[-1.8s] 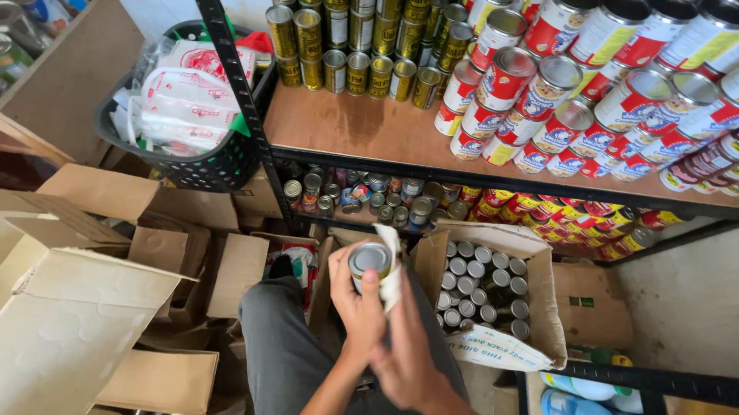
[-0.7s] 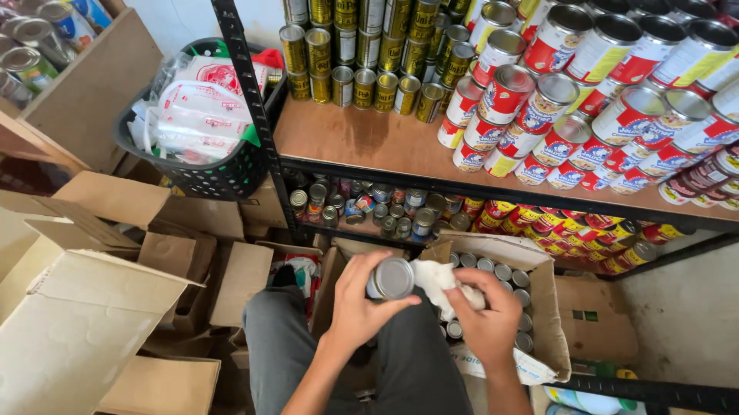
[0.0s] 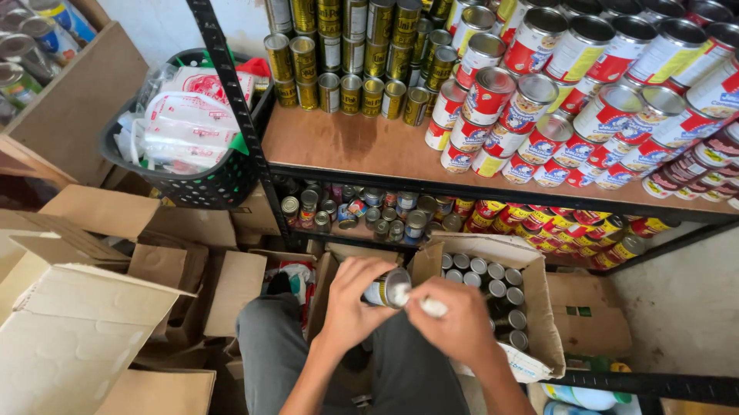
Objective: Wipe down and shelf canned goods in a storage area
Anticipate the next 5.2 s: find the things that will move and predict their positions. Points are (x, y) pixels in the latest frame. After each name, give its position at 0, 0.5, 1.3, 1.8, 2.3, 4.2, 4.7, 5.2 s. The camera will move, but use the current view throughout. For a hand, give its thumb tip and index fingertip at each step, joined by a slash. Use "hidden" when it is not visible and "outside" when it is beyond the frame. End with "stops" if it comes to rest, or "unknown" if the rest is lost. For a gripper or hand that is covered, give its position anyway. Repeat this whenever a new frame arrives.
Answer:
gold-labeled small can: (387, 289) (388, 293) (378, 265) (374, 264) (378, 261) (329, 63) (324, 61) (318, 68)
white wiping cloth: (420, 302) (415, 300) (415, 287) (410, 302) (405, 297) hidden hidden hidden
left hand: (407, 306)/(397, 267) (403, 309)/(398, 268) (343, 247)/(379, 247) stops
right hand: (412, 302)/(412, 299) (404, 298)/(403, 292) (409, 280)/(406, 283) (398, 285)/(398, 290) (393, 287)/(391, 290) (322, 67)/(338, 56) (317, 65)/(334, 53) (315, 81)/(338, 55)

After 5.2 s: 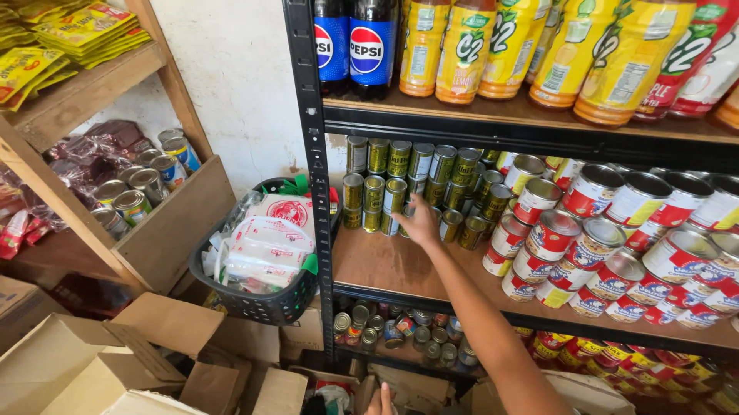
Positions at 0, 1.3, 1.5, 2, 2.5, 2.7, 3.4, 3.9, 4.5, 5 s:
left hand: (389, 387)/(384, 380) outside outside outside outside outside outside outside outside (463, 408)/outside
right hand: (393, 215)/(413, 193) outside outside outside outside outside outside outside outside outside

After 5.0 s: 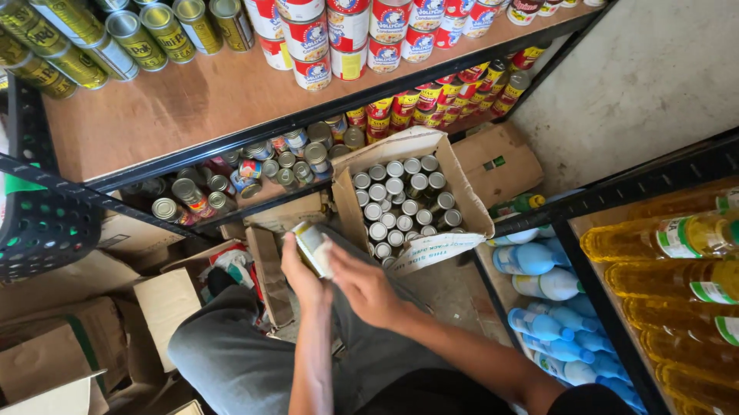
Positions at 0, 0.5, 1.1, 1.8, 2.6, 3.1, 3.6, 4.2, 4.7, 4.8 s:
white wiping cloth: (323, 258) (322, 254) (366, 262) (357, 282) (357, 255) (337, 290) (326, 277) (303, 273) (298, 279) (303, 268)
gold-labeled small can: (313, 248) (313, 250) (341, 261) (327, 263) (339, 255) (336, 255) (320, 257) (302, 264) (291, 264) (300, 269)
left hand: (289, 232)/(303, 231) (288, 235)/(300, 222) (315, 238)/(339, 236) (301, 243)/(325, 241) (323, 234)/(334, 229) (316, 238)/(327, 238) (297, 244)/(317, 244) (275, 251)/(293, 251) (264, 249)/(281, 251) (291, 248)/(297, 249)
right hand: (336, 279)/(324, 255) (329, 273)/(322, 261) (347, 253)/(353, 260) (344, 284)/(355, 289) (348, 259)/(357, 263) (331, 293)/(336, 294) (323, 305)/(317, 284) (318, 286)/(306, 284) (312, 296)/(301, 294) (317, 283)/(306, 281)

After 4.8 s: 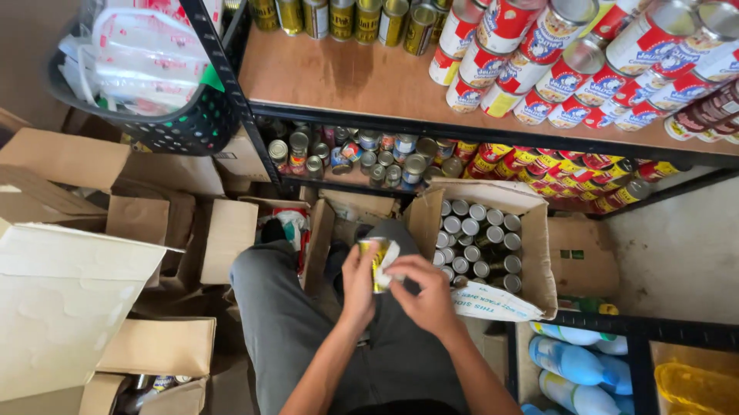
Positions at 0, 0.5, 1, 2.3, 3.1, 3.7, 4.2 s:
white wiping cloth: (387, 263) (381, 288) (380, 276) (405, 259) (397, 297) (393, 308) (425, 247)
gold-labeled small can: (374, 264) (374, 272) (371, 275) (393, 284) (390, 287) (387, 283) (398, 283)
left hand: (375, 243)/(378, 246) (369, 245)/(371, 243) (356, 248)/(368, 250) (386, 252)/(394, 263) (383, 256)/(391, 269) (380, 254)/(387, 266) (422, 302)/(407, 269)
right hand: (391, 281)/(385, 275) (385, 304)/(379, 297) (382, 293)/(379, 285) (412, 273)/(405, 266) (402, 311)/(405, 310) (403, 316)/(395, 319) (432, 257)/(431, 249)

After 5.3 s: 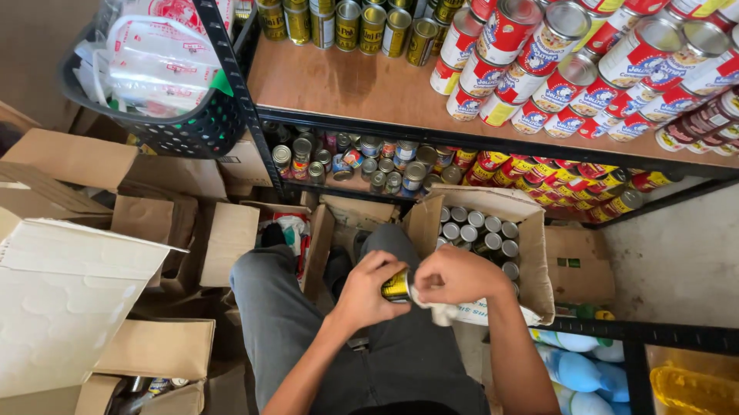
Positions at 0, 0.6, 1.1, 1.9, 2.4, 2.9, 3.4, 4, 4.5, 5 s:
white wiping cloth: (438, 309) (433, 314) (412, 263) (415, 222) (384, 237) (389, 222) (380, 247) (393, 243) (381, 257) (391, 228)
gold-labeled small can: (398, 286) (407, 287) (390, 266) (346, 232) (367, 222) (363, 221) (359, 229) (364, 229) (358, 235) (339, 249)
left hand: (412, 303)/(407, 269) (419, 303)/(415, 271) (401, 280)/(394, 248) (323, 205)/(350, 223) (345, 197)/(371, 209) (348, 200)/(372, 209) (341, 208)/(357, 216) (351, 213)/(365, 225) (346, 215)/(359, 230) (319, 226)/(344, 233)
right hand: (422, 302)/(431, 300) (426, 297)/(430, 301) (415, 263)/(413, 265) (413, 241)/(424, 219) (382, 249)/(390, 246) (386, 234)/(388, 233) (379, 261)/(383, 261) (393, 246)/(396, 239) (387, 247)/(386, 243) (404, 222)/(401, 221)

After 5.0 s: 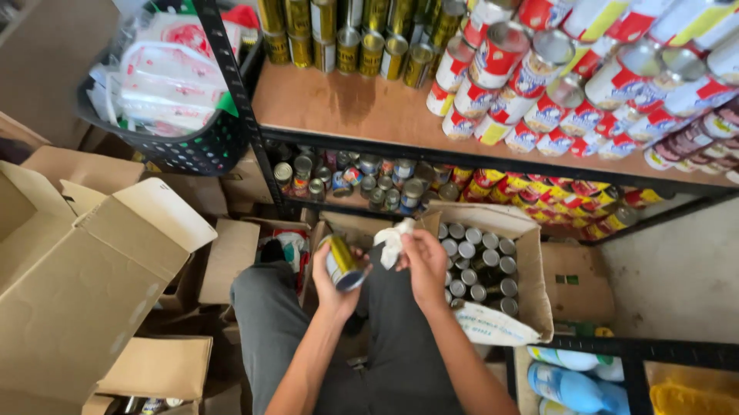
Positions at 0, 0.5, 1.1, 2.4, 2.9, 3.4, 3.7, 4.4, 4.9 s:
white wiping cloth: (393, 242) (376, 239) hidden hidden hidden (358, 255) (432, 282) (469, 352) (498, 328)
gold-labeled small can: (342, 263) (341, 281) (341, 281) (347, 16) (348, 11) (348, 11) hidden hidden hidden
left hand: (322, 241)/(347, 247) (329, 262)/(349, 270) (337, 267)/(346, 264) unknown
right hand: (406, 236)/(403, 235) (389, 236)/(388, 245) (358, 265)/(359, 256) (339, 23)/(359, 5) (336, 30)/(364, 10) (358, 264)/(357, 259) (434, 308)/(434, 299) (479, 366)/(487, 350) (514, 339)/(515, 323)

